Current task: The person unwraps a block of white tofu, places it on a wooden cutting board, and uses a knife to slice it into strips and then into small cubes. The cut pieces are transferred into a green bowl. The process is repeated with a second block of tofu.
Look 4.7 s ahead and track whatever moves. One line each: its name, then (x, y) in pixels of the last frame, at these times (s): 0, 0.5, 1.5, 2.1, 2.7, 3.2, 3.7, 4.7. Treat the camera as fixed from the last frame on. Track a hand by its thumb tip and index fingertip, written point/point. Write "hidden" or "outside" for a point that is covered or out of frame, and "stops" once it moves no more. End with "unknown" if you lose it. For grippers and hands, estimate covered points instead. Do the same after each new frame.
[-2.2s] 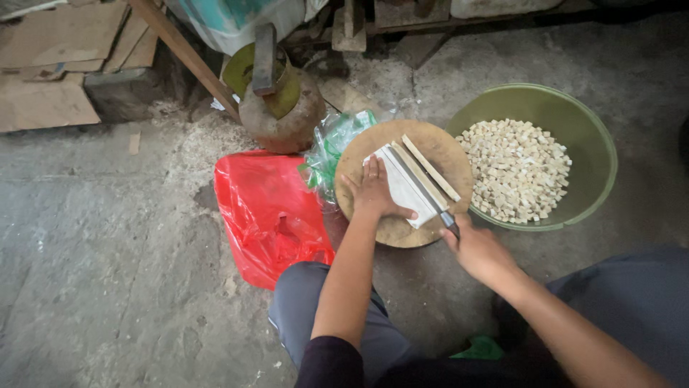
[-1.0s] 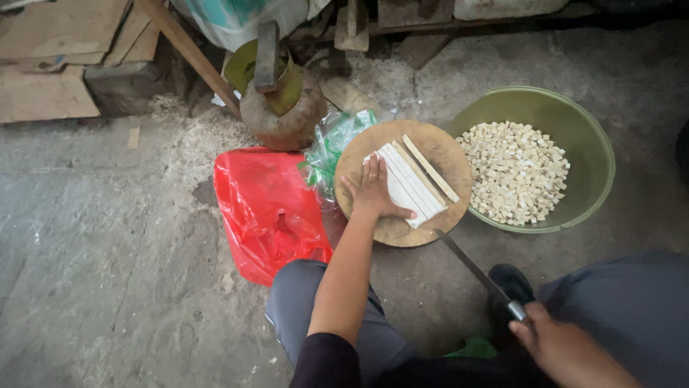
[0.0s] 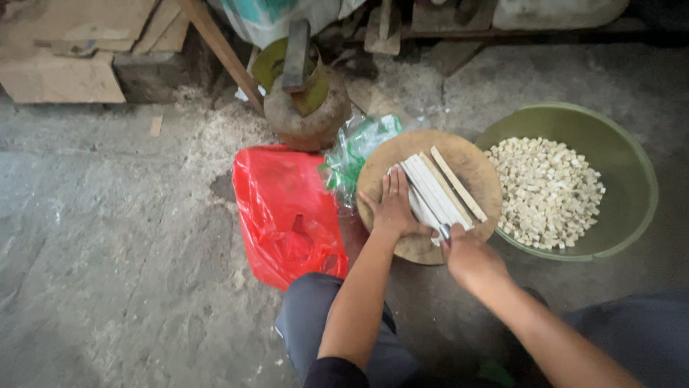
kitchen knife: (434, 216) (480, 287) (434, 226) (432, 223) (454, 255) (503, 320) (498, 188) (474, 178)
left hand: (433, 239)/(396, 168) (431, 242)/(404, 173) (432, 244)/(393, 177) (432, 244)/(392, 177) (430, 244)/(391, 176) (432, 246)/(392, 178) (441, 199)/(400, 181) (402, 180)/(388, 189)
right hand: (442, 242)/(454, 240) (508, 338)/(517, 336) (445, 254)/(459, 249) (441, 247)/(454, 246) (477, 295)/(489, 295) (525, 367)/(540, 366) (518, 216)/(527, 209) (448, 190)/(451, 177)

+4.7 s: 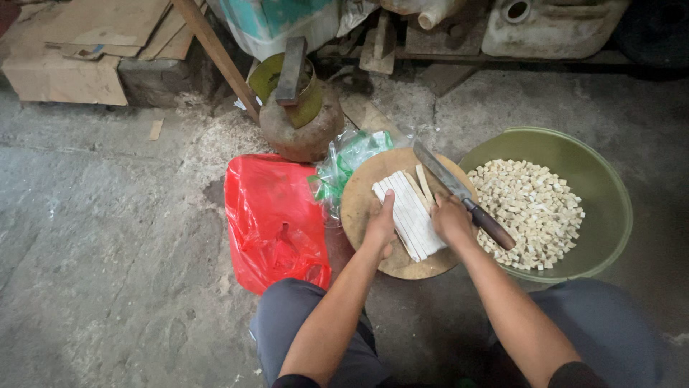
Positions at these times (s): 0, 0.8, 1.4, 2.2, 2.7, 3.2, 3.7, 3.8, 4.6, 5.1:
kitchen knife: (461, 194) (461, 194) (461, 194) (463, 194) (448, 212) stops
white tofu block: (410, 216) (409, 216) (391, 213) (397, 219) (403, 221) stops
left hand: (390, 193)/(377, 201) (385, 191)/(392, 202) (430, 214)/(382, 189) (422, 237)/(403, 192) (439, 241)/(418, 187) (436, 230)/(432, 199) stops
right hand: (435, 205)/(439, 191) (427, 212)/(427, 197) (384, 254)/(398, 234) (477, 230)/(483, 203) (459, 246)/(461, 226) (463, 241)/(459, 219) (462, 245)/(458, 218) (460, 251)/(459, 224) (459, 227)/(459, 205) (458, 243)/(455, 217)

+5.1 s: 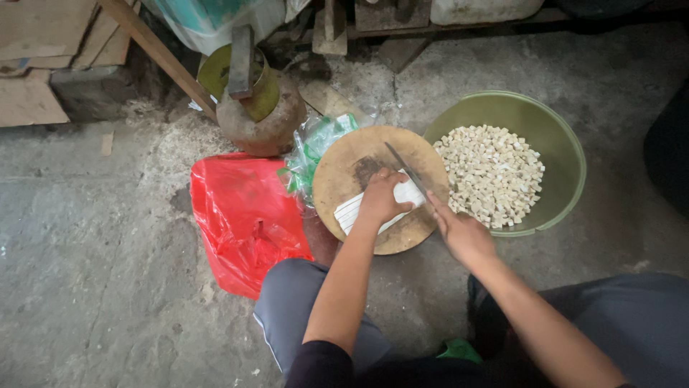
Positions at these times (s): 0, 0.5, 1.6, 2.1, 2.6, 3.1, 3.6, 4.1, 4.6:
kitchen knife: (419, 183) (412, 181) (447, 168) (417, 193) (415, 186) (417, 192) (412, 185) (475, 167) (417, 195)
right hand: (434, 216)/(429, 191) (427, 219)/(421, 194) (459, 192)/(455, 169) (435, 230)/(431, 200) (431, 212)/(427, 190) (436, 228)/(429, 202) (423, 221)/(421, 195) (483, 197)/(489, 180) (430, 223)/(427, 197)

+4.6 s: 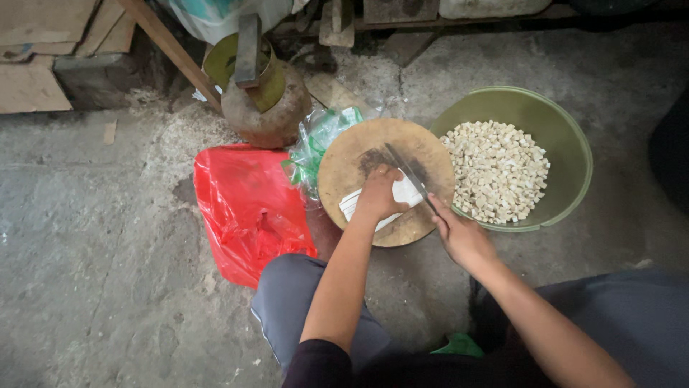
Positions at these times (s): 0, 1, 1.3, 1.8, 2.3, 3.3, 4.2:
kitchen knife: (419, 186) (415, 185) (410, 189) (409, 186) (487, 163) (415, 197) (411, 195)
left hand: (405, 208)/(400, 179) (405, 209)/(397, 180) (405, 209)/(396, 183) (404, 207)/(396, 181) (411, 211)/(396, 182) (402, 221)/(393, 182) (404, 226)/(395, 182)
right hand: (431, 215)/(428, 189) (429, 218)/(428, 193) (426, 227)/(422, 200) (424, 213)/(422, 193) (492, 193)/(508, 171) (428, 233)/(429, 207) (426, 234)/(422, 206)

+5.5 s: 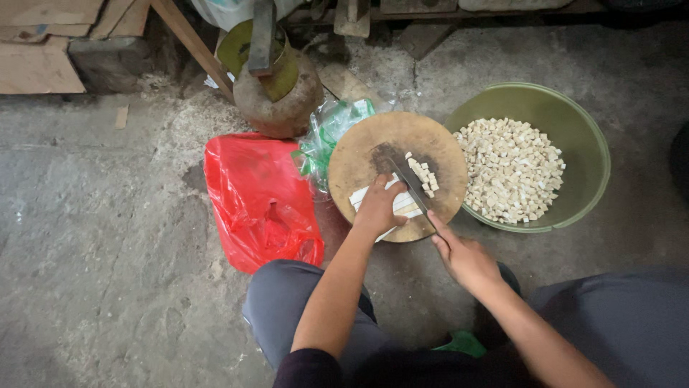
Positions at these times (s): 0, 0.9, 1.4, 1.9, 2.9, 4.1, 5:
kitchen knife: (418, 199) (422, 193) (408, 196) (412, 197) (507, 176) (474, 186) (439, 197)
white tofu block: (384, 205) (384, 204) (382, 206) (383, 206) (384, 204) (389, 202) (407, 185)
left hand: (406, 222)/(405, 188) (406, 222)/(402, 188) (405, 223)/(402, 188) (406, 222)/(402, 189) (407, 220)/(402, 187) (399, 235)/(388, 164) (416, 211)/(398, 155)
right hand: (433, 241)/(431, 211) (432, 219)/(433, 192) (421, 238)/(419, 210) (423, 227)/(423, 202) (502, 198)/(517, 178) (470, 211)/(483, 192) (448, 224)/(451, 202)

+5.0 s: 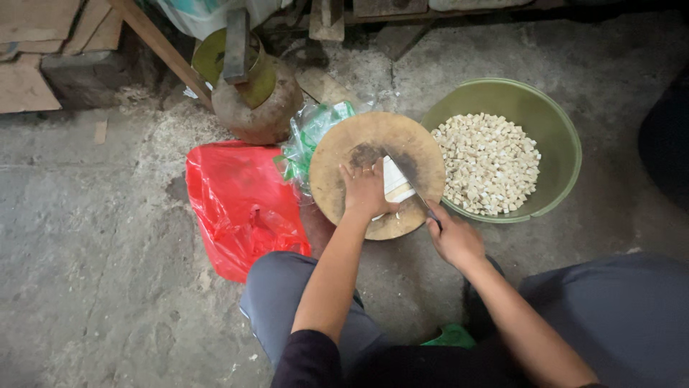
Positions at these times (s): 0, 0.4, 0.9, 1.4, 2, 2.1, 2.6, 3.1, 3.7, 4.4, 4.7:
kitchen knife: (418, 196) (420, 189) (429, 188) (425, 191) (417, 195) (416, 196) (415, 199) (413, 198) (408, 180) stops
left hand: (397, 211)/(376, 157) (396, 212)/(385, 171) (397, 204)/(392, 202) (397, 198)/(392, 197) (393, 196)/(393, 192) (394, 195)/(392, 191) (365, 164)/(355, 150) (390, 178)/(371, 160) (400, 209)/(374, 163) (394, 203)/(386, 176) (393, 205)/(388, 176)
right hand: (428, 221)/(430, 200) (431, 219)/(434, 199) (438, 218)/(441, 199) (434, 221)/(438, 201) (424, 227)/(429, 206) (422, 229)/(427, 205) (418, 230)/(425, 203) (417, 230)/(424, 203) (426, 208)/(424, 191) (420, 211)/(419, 193) (419, 214)/(416, 194)

